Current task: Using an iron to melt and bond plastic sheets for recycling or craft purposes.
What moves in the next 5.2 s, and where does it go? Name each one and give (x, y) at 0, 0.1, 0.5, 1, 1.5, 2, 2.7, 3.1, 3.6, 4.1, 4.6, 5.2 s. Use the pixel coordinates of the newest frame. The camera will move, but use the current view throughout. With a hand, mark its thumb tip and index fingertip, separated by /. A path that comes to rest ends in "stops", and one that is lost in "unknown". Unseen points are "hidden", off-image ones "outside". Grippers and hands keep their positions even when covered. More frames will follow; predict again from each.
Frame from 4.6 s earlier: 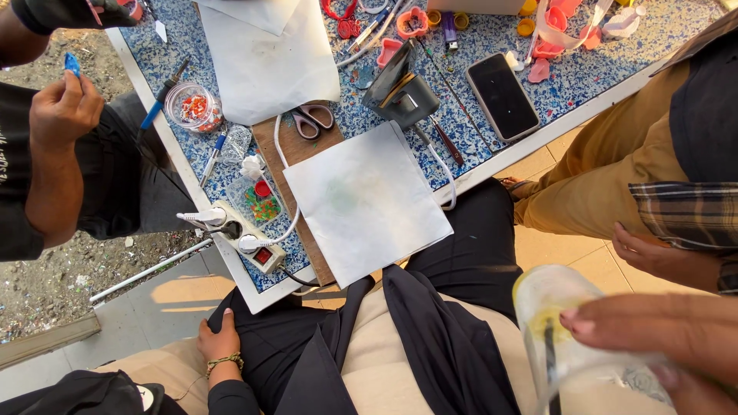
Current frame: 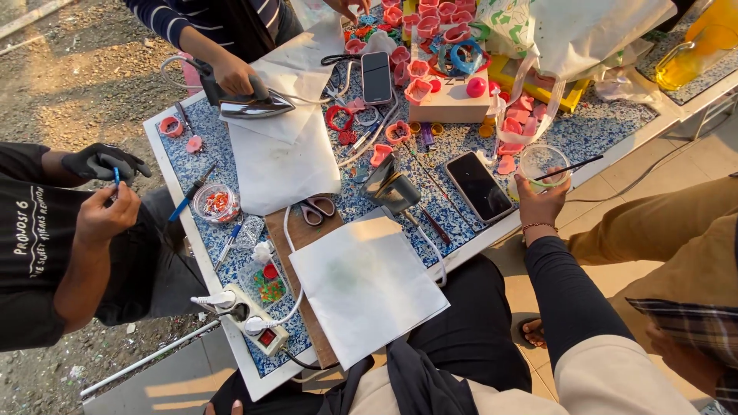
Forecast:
clear plastic cup with black straw: (542, 171) (537, 169) (533, 165) (512, 182) stops
grey clothes iron: (391, 184) (391, 184) (391, 184) (391, 184) (383, 188) (324, 241) (326, 301) (318, 299) (318, 292) stops
right hand: (516, 175)/(559, 164) (513, 175)/(556, 164) (507, 170)/(552, 159) (510, 180)/(577, 169) (389, 206)/(402, 189) (308, 239)/(328, 225) (301, 295)/(319, 281) (293, 293)/(310, 278) (286, 284)/(301, 267) (293, 257)/(303, 243) (341, 271)/(345, 260) (349, 279)/(348, 271)

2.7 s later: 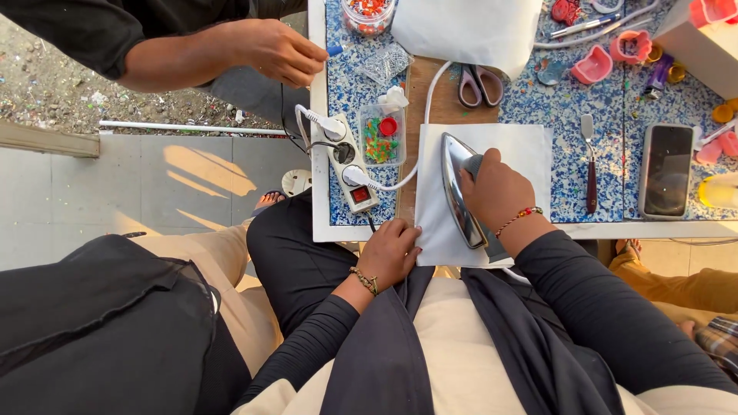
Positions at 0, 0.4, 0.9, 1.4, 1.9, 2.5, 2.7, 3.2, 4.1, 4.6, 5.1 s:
grey clothes iron: (473, 193) (465, 186) (471, 179) (473, 180) (465, 180) (460, 176) (462, 180) (467, 183) (525, 212) (494, 218) (480, 203)
left hand: (417, 251)/(419, 231) (414, 251)/(417, 230) (555, 171)/(550, 160) (555, 184)/(530, 194) (540, 172)/(532, 178) (535, 172)/(526, 179) (534, 174)/(523, 182) (540, 177)/(527, 185) (443, 259)/(444, 224) stops
right hand: (463, 173)/(490, 171) (457, 166)/(483, 162) (457, 152)/(482, 145) (464, 125)/(480, 116) (477, 167)/(484, 158) (478, 180)/(479, 171) (470, 164)/(471, 156) (475, 177)/(471, 172) (519, 196)/(548, 184) (485, 201)/(512, 191) (472, 187)/(497, 177)

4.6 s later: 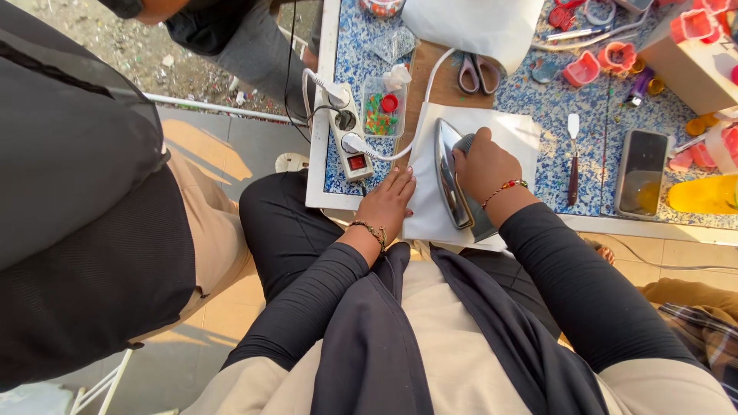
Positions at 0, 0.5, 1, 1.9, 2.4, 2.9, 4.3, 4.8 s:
grey clothes iron: (462, 176) (450, 160) (455, 156) (466, 156) (515, 178) (459, 170) (462, 155) (506, 170)
right hand: (454, 153)/(479, 146) (443, 140)/(467, 132) (445, 137)/(470, 129) (458, 138)/(484, 130) (508, 154)/(538, 147) (452, 151)/(478, 145) (457, 133)/(484, 125) (500, 143)/(528, 139)

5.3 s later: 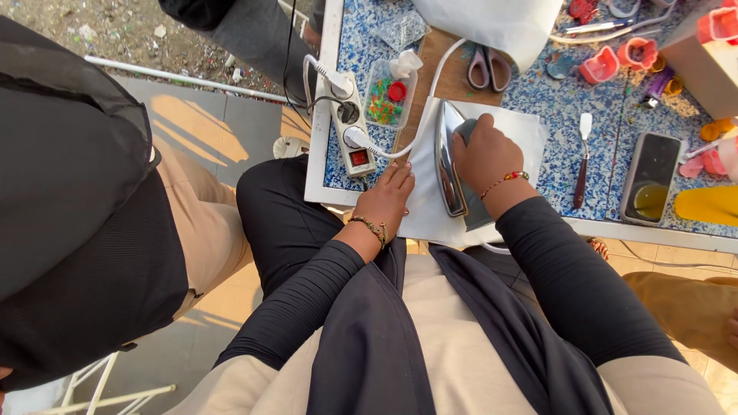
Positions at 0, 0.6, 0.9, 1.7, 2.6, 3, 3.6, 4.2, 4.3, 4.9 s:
grey clothes iron: (462, 163) (457, 139) (456, 125) (481, 158) (457, 153) (446, 149) (441, 139) (449, 160) (449, 162) (461, 170)
left hand: (403, 211)/(412, 176) (403, 204)/(410, 171) (403, 206)/(410, 171) (399, 215)/(408, 176) (400, 204)/(408, 172) (553, 131)/(538, 133) (528, 140)/(509, 153) (539, 144)/(518, 155) (540, 143)/(516, 153) (404, 223)/(408, 182)
right hand: (455, 138)/(483, 135) (453, 115)/(475, 106) (455, 103)/(479, 93) (481, 134)/(509, 124) (452, 131)/(475, 123) (446, 130)/(468, 123) (433, 146)/(449, 134) (440, 158)/(448, 143) (443, 158)/(447, 144) (460, 146)/(484, 135)

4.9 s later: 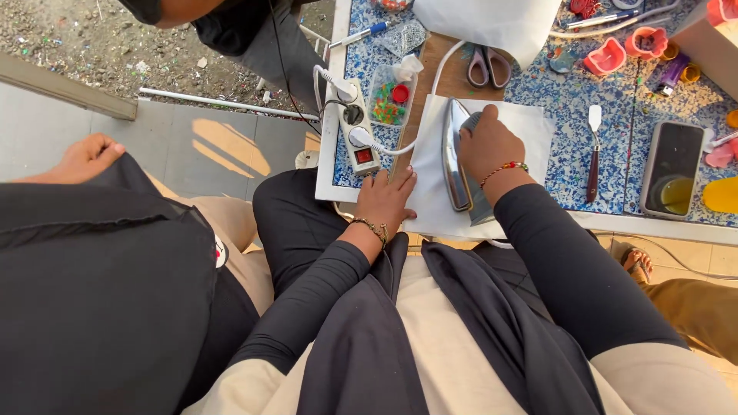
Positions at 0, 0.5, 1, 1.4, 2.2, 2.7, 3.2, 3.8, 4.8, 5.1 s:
grey clothes iron: (466, 159) (511, 160) (457, 157) (453, 139) (499, 159) (459, 161) (547, 136) (594, 136) (597, 104) (597, 104)
left hand: (413, 216)/(413, 175) (410, 219)/(410, 176) (409, 213)/(409, 172) (409, 213)/(409, 172) (407, 221)/(408, 176) (404, 221)/(407, 176) (406, 225)/(409, 179) (407, 226)/(409, 181) (415, 217)/(416, 195) (450, 210)/(445, 194)
right hand: (463, 134)/(488, 121) (507, 134)/(534, 125) (449, 129)/(473, 119) (443, 111)/(468, 97) (492, 133)/(519, 120) (454, 138)/(477, 129) (567, 132)/(589, 120) (592, 165)/(631, 160) (513, 226)/(535, 223) (516, 215)/(521, 213)

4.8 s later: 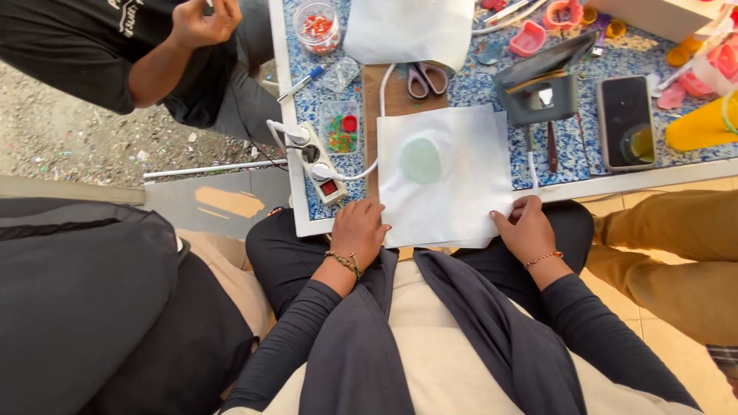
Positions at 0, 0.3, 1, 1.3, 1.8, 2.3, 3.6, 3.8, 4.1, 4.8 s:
white parchment cover sheet: (444, 176) (439, 173) (419, 162) (410, 153) (405, 160) (407, 162) (404, 161) (401, 162) stops
palette knife with dark wooden handle: (551, 141) (551, 141) (551, 141) (551, 141) (607, 125) (511, 167) (513, 171) (499, 180) (498, 179) (495, 187)
left hand: (388, 229)/(384, 208) (415, 216)/(409, 201) (419, 165)/(411, 155) (401, 156)/(394, 154) (391, 171)/(387, 159) (398, 169)/(388, 172) (390, 164)/(380, 172) (388, 163)/(380, 170) (385, 159)/(377, 160) (383, 159)/(375, 163)
right hand: (495, 215)/(518, 206) (492, 203)/(498, 200) (501, 197)/(508, 194) (540, 165)/(550, 162) (576, 153)/(583, 148) (503, 191)/(517, 172) (502, 190)/(526, 184) (499, 194)/(524, 189) (503, 198)/(516, 189) (503, 202)/(501, 194)

